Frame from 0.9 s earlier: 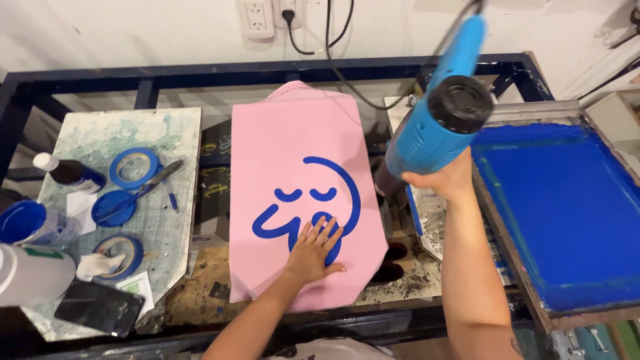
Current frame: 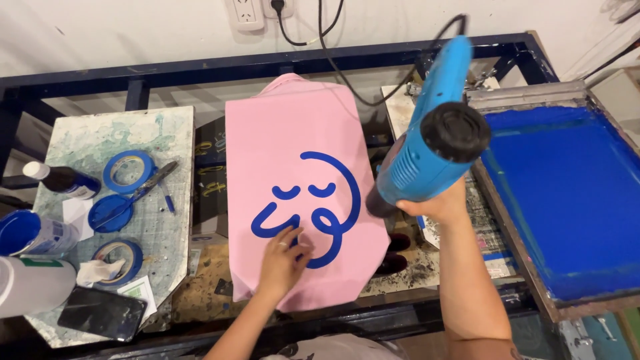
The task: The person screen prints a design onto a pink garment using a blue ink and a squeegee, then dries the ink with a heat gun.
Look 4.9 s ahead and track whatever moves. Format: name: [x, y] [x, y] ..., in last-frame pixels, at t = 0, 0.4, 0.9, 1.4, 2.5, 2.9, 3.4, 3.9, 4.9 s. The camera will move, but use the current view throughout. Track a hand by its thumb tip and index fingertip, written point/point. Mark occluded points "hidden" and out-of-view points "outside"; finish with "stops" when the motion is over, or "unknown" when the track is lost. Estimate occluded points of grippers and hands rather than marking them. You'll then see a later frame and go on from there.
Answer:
blue heat gun: [430, 152] [432, 141] [427, 110] [362, 70] [358, 103] [352, 113] [400, 101] [471, 74] [417, 76]
left hand: [313, 255]/[311, 247] [247, 294]/[240, 295] [244, 315]/[237, 319] [251, 312]/[241, 317] [253, 313]/[244, 312] [288, 269]/[264, 241] [327, 262]/[306, 222] [361, 263]/[365, 218] [283, 220]/[270, 196]
right hand: [396, 197]/[427, 140] [401, 188]/[431, 131] [393, 153]/[422, 96] [334, 113]/[358, 69] [340, 155]/[347, 98] [326, 169]/[344, 112] [356, 157]/[388, 103] [408, 138]/[459, 71] [362, 132]/[403, 57]

